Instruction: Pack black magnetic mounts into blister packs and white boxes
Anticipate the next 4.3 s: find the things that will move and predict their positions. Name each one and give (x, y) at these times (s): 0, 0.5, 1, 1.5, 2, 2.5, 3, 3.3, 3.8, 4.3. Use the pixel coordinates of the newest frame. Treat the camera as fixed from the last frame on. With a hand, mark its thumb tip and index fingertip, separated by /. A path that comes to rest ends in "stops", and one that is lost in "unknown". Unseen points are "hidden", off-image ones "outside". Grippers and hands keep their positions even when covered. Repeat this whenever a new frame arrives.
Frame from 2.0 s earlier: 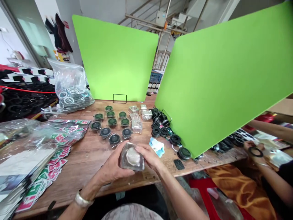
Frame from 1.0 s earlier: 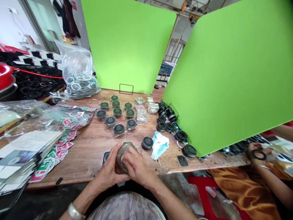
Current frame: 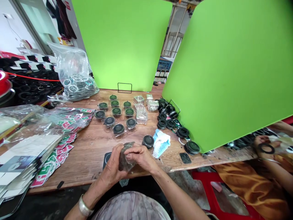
stack of clear blister trays: (127, 158) (126, 158) (117, 163) (121, 162) (120, 157) (124, 160) (123, 154) (124, 159) (126, 155) (122, 155)
left hand: (127, 164)/(125, 147) (126, 164)/(124, 146) (110, 162)/(110, 151) (121, 164)/(119, 150) (116, 155)/(115, 144) (123, 161)/(121, 148) (118, 155)/(117, 142) (123, 162)/(121, 148) (122, 156)/(122, 143) (118, 154)/(120, 143)
right hand: (125, 156)/(124, 155) (125, 154)/(120, 155) (125, 158)/(125, 168) (113, 161)/(113, 161) (134, 150)/(133, 160) (119, 156)/(118, 158) (139, 140)/(137, 136) (119, 158)/(118, 157) (131, 154)/(133, 164) (157, 130)/(156, 136)

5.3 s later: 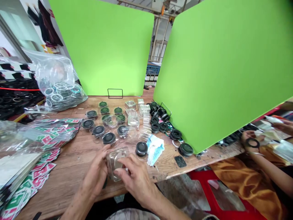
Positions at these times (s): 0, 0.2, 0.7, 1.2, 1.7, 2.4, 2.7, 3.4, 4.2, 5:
stack of clear blister trays: (118, 165) (115, 173) (116, 172) (118, 173) (107, 166) (117, 168) (118, 165) (119, 168) (119, 169) (120, 170)
left hand: (110, 150)/(112, 145) (109, 159)/(109, 151) (112, 165)/(112, 154) (118, 175)/(117, 158) (104, 166)/(103, 153) (114, 167)/(115, 154) (115, 164)/(112, 150) (118, 170)/(118, 156) (112, 167)/(114, 154) (118, 173)/(117, 156)
right hand: (118, 169)/(115, 163) (110, 173)/(106, 171) (112, 172)/(110, 171) (116, 169)/(115, 171) (140, 146)/(136, 151) (121, 165)/(118, 173) (136, 144)/(134, 138) (117, 165)/(113, 168) (124, 163)/(121, 173) (116, 168)/(112, 171)

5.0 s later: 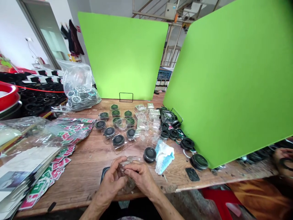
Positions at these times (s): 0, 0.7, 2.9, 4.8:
blue and white wiping cloth: (164, 156) (164, 156) (182, 162) (188, 171)
black round magnetic mount: (150, 155) (150, 155) (150, 155) (89, 166)
black round magnetic mount: (199, 161) (199, 161) (91, 159) (80, 154)
clear blister tray: hidden hidden (91, 160) (81, 156)
right hand: (124, 172)/(121, 174) (169, 141)/(166, 136) (177, 158)/(176, 159) (160, 146)/(156, 146)

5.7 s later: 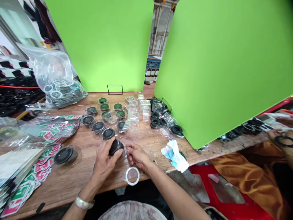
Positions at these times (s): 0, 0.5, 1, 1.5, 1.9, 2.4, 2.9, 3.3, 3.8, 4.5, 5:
blue and white wiping cloth: (175, 155) (175, 155) (175, 155) (175, 155) (175, 155) (167, 157) (163, 147) (165, 147) (170, 142) (167, 148) (162, 138)
white ring: (132, 176) (137, 184) (149, 136) stops
black round magnetic mount: (116, 147) (100, 161) (95, 156) (87, 150) stops
black round magnetic mount: (176, 130) (176, 130) (176, 130) (176, 130) (164, 140) (141, 159) (110, 156) (108, 156) (106, 156) (104, 153) (104, 153)
black round magnetic mount: (155, 125) (155, 125) (155, 125) (155, 125) (155, 125) (155, 125) (155, 125) (155, 125) (155, 122) (135, 162) (139, 175)
clear blister tray: (120, 151) (102, 162) (96, 158) (88, 152) stops
clear blister tray: hidden hidden hidden (122, 160) (114, 158) (114, 158) (114, 158) (115, 157) (107, 158) (104, 155) (104, 155)
left hand: (120, 150)/(116, 139) (106, 159)/(100, 150) unknown
right hand: (126, 146)/(125, 146) (141, 178)/(137, 175) (169, 139)/(167, 141) (165, 138)/(165, 136) (161, 142)/(164, 133) (167, 155)/(162, 151) (162, 147)/(162, 142) (162, 147)/(161, 143) (151, 126)/(153, 119) (165, 144)/(163, 145) (156, 141)/(154, 140)

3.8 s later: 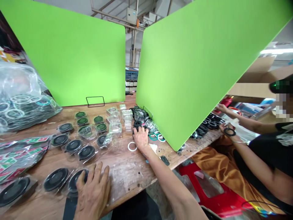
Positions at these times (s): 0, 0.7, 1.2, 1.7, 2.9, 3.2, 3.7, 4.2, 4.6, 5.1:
blue and white wiping cloth: (153, 149) (148, 155) (141, 147) (145, 146) stops
black round magnetic mount: (79, 180) (68, 178) stops
black round magnetic mount: (138, 130) (116, 178) (119, 193) (87, 191) (112, 169) (106, 168) (93, 168) stops
black round magnetic mount: (144, 131) (144, 131) (144, 131) (144, 131) (144, 131) (144, 131) (144, 131) (144, 131) (146, 125) (123, 161)
clear blister tray: (80, 182) (69, 180) stops
clear blister tray: hidden hidden hidden (107, 152) (117, 168) (108, 168) (92, 169) stops
clear blister tray: (87, 132) (87, 132) (87, 132) (87, 132) (87, 132) (87, 132) (85, 133) (123, 170) (118, 157) (118, 156)
left hand: (106, 178)/(109, 167) (115, 171)/(120, 167) (122, 194)/(125, 183) (89, 179)/(96, 185) (117, 174)/(114, 160) (135, 170)/(128, 155) (93, 137)/(95, 134) (123, 179)/(128, 175) (117, 167)/(125, 158) (128, 167)/(123, 150)
right hand: (133, 134)/(135, 128) (147, 152)/(146, 152) (138, 150)/(137, 149) (117, 147)/(116, 150) (134, 169)/(129, 165) (136, 171)/(130, 166) (132, 169)/(129, 167) (145, 135)/(144, 133) (142, 133)/(143, 127) (127, 155)/(127, 142)

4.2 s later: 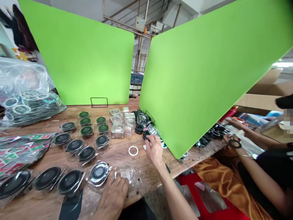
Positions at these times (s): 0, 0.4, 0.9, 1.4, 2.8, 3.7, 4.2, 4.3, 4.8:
blue and white wiping cloth: (147, 147) (147, 147) (147, 147) (147, 170) (158, 162) (142, 162) (162, 151) stops
black round magnetic mount: (146, 135) (149, 130) (125, 166) (129, 175) hidden (113, 147) stops
black round magnetic mount: (139, 129) (139, 129) (139, 129) (139, 129) (138, 137) (135, 184) (109, 175) (98, 173) (120, 164)
clear blister tray: (124, 175) (119, 161) (120, 160) (121, 159) (112, 148) stops
clear blister tray: hidden hidden hidden hidden hidden (129, 133) (131, 134) (133, 145) (129, 169)
left hand: (123, 185)/(128, 182) (118, 171)/(126, 163) (129, 173)/(126, 154) (137, 187)/(133, 170) (119, 155)/(119, 143) (139, 190)/(137, 176) (107, 166)/(116, 169) (98, 169)/(106, 169) (123, 167)/(120, 154)
right hand: (148, 140)/(146, 138) (145, 137)/(146, 132) (129, 160)/(130, 146) (150, 166)/(150, 169) (140, 140)/(139, 138) (145, 155)/(141, 152) (132, 134)/(132, 131) (138, 138)/(134, 139) (136, 163)/(133, 160)

